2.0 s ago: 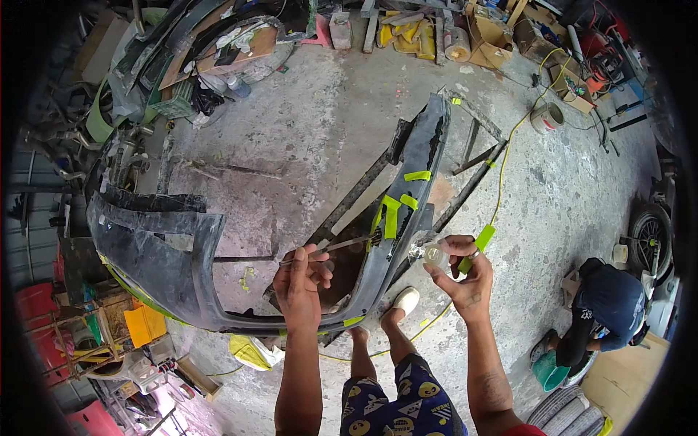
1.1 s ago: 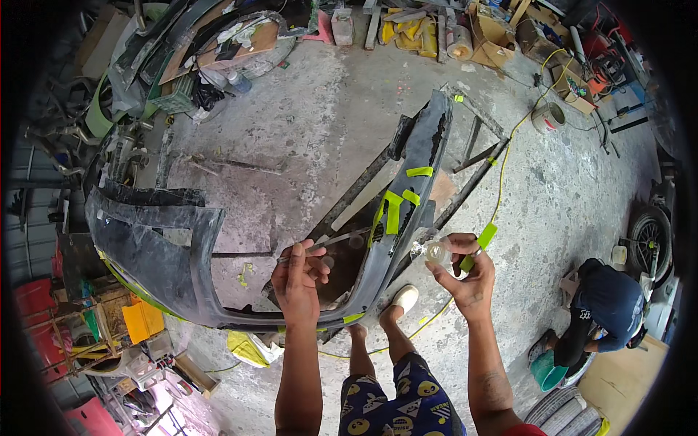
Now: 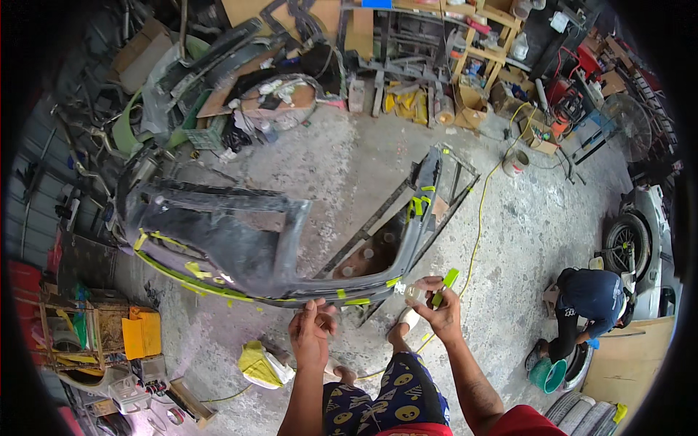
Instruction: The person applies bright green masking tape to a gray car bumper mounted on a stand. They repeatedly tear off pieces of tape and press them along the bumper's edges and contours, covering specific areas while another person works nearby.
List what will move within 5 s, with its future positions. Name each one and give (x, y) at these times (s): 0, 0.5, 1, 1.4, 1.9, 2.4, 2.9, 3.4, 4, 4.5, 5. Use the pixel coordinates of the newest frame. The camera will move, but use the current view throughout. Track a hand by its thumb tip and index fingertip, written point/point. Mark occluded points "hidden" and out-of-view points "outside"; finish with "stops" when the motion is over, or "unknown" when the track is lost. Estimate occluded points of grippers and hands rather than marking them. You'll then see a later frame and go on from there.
roll of bright green masking tape: (445, 287) (371, 372) (348, 320) (343, 314) (312, 309) (306, 313) (300, 309) (302, 308) (312, 345) (333, 425) outside
small clear plastic cup: (412, 291) (325, 383) (304, 332) (300, 314) (267, 286) (267, 282) (262, 277) stops
thin flat metal stick: (325, 312) (202, 382) (167, 352) (151, 287) (162, 227) (176, 215) (207, 204) (214, 206) (214, 206) hidden hidden
left hand: (307, 306)/(319, 302) (192, 375)/(203, 371) (167, 356)/(175, 350) (163, 297)/(166, 291) (175, 246)/(179, 240) (190, 227)/(192, 222) (215, 220)/(216, 217) (214, 218)/(215, 217) (195, 258)/(200, 254) (303, 432)/(309, 432) outside
right hand: (409, 306)/(418, 289) (338, 384)/(345, 364) (321, 341)/(322, 323) (313, 325)/(320, 308) (277, 293)/(287, 281) (277, 292)/(285, 281) (269, 287)/(282, 279) (267, 289)/(282, 280) (274, 334)/(286, 346) (280, 423)/(296, 431) outside

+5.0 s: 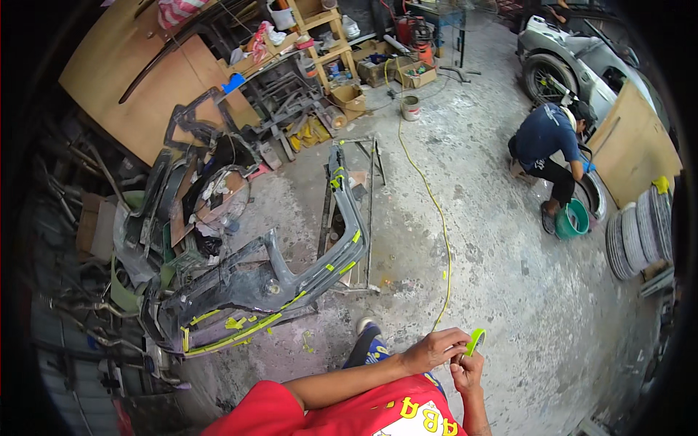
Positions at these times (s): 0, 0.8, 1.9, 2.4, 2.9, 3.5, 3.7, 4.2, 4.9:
roll of bright green masking tape: (476, 343) (497, 210) (422, 144) (374, 140) (353, 145) (374, 130) (398, 119) (367, 171) (371, 169)
torn strip of green tape: hidden hidden hidden hidden (350, 156) (370, 149) (310, 218) (345, 171) (349, 169)
left hand: (461, 348)/(466, 340) (479, 214)/(482, 205) (425, 155)/(420, 155) (370, 149)/(367, 154) (349, 162)/(347, 166) (366, 158)/(366, 162) (311, 222)/(312, 224) (342, 178)/(344, 180) (351, 170)/(344, 165)
right hand: (450, 365)/(458, 369) (477, 236)/(495, 241) (440, 160)/(443, 156) (382, 146)/(378, 139) (360, 147)/(360, 145) (389, 127)/(380, 130) (395, 120)/(399, 119) (350, 169)/(352, 172) (354, 166)/(357, 172)

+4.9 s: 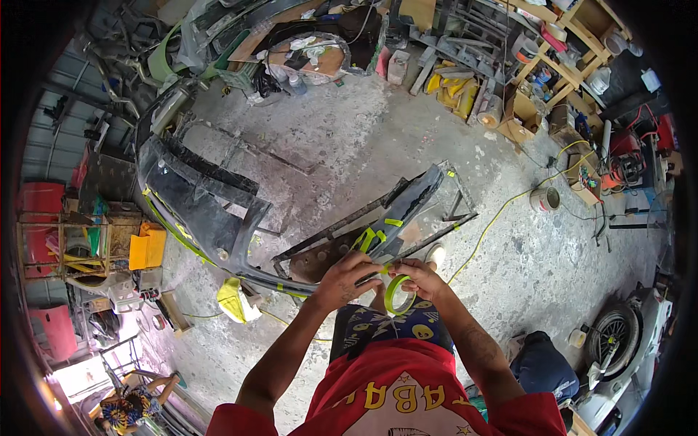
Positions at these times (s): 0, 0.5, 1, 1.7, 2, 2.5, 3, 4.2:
roll of bright green masking tape: (400, 294) (401, 293) (404, 274) (399, 266) stops
torn strip of green tape: (384, 269) (364, 233) (369, 232) (367, 235) stops
left hand: (378, 283)/(381, 270) (356, 238)/(356, 236) (361, 235)/(361, 232) (360, 240)/(358, 238) (360, 244)/(359, 239) (361, 243)/(357, 242) (356, 245)/(365, 236) (353, 237)/(364, 219)
right hand: (396, 267)/(391, 272) (384, 273)/(383, 265) (385, 270)/(374, 226) (385, 267)/(365, 232) (385, 266)/(363, 231) (385, 267)/(362, 233) (385, 267)/(365, 233) (386, 270)/(365, 238)

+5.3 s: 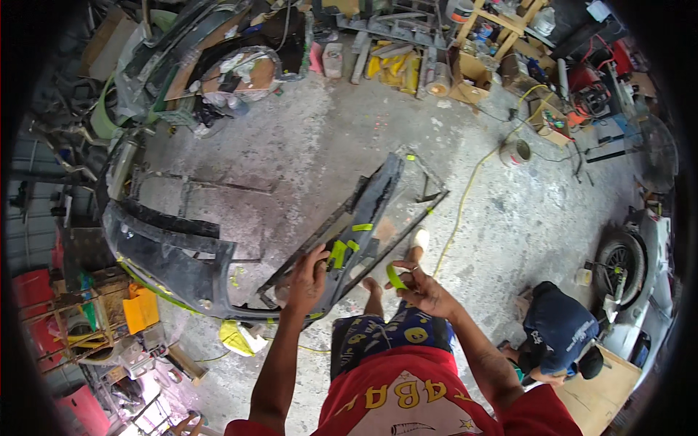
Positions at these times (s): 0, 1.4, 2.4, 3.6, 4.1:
roll of bright green masking tape: (398, 277) (398, 290) (401, 310) (419, 349) (488, 296)
torn strip of green tape: hidden hidden hidden (405, 368) (260, 313)
left hand: (323, 265)/(325, 250) (379, 315)/(370, 307) (390, 328)/(376, 308) (379, 372)/(374, 369) (255, 322)/(259, 324)
right hand: (400, 293)/(394, 273) (393, 320)/(399, 300) (396, 332)/(401, 320) (424, 373)/(426, 368) (473, 283)/(489, 294)

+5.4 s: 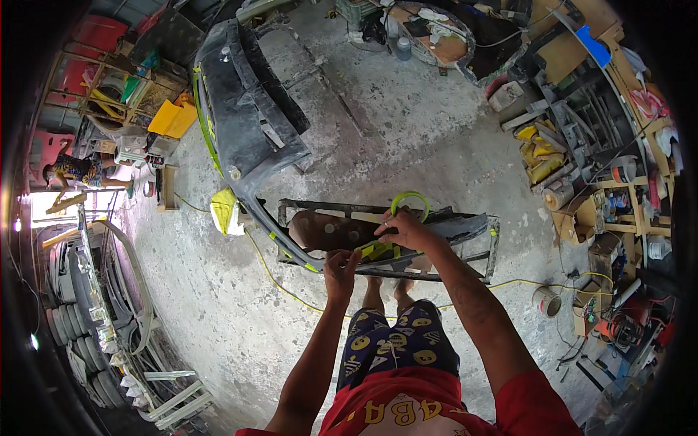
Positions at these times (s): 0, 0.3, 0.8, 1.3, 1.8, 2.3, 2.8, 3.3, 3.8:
roll of bright green masking tape: (410, 207) (407, 208) (403, 203) (399, 207) (394, 205) (393, 204) stops

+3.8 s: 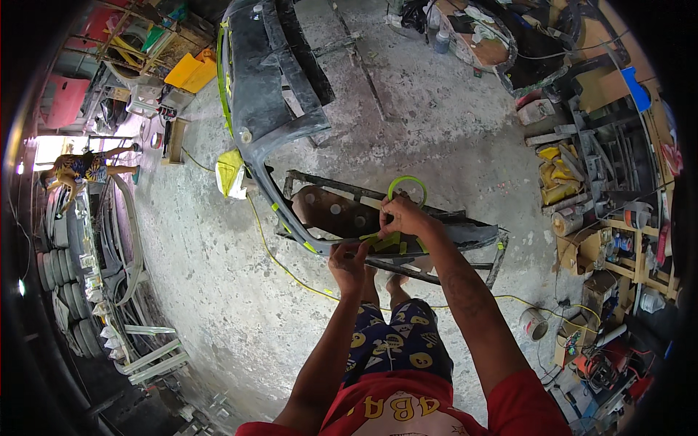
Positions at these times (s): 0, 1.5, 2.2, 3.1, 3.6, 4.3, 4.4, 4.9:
roll of bright green masking tape: (407, 192) (411, 193) (408, 199) (454, 202) (405, 258) (353, 310) (349, 311) (325, 317)
left hand: (365, 244)/(359, 247) (366, 244)/(354, 254) (342, 307)/(332, 313) (319, 327)/(309, 326) (277, 342)/(268, 343) (229, 302)/(226, 305) (224, 293)/(221, 296) (205, 142)/(205, 143)
right hand: (382, 238)/(385, 224) (387, 236)/(387, 223) (391, 234)/(383, 230) (425, 216)/(422, 203) (418, 346)/(429, 342) (328, 295)/(333, 296) (311, 288)/(316, 287) (319, 292)/(321, 292)

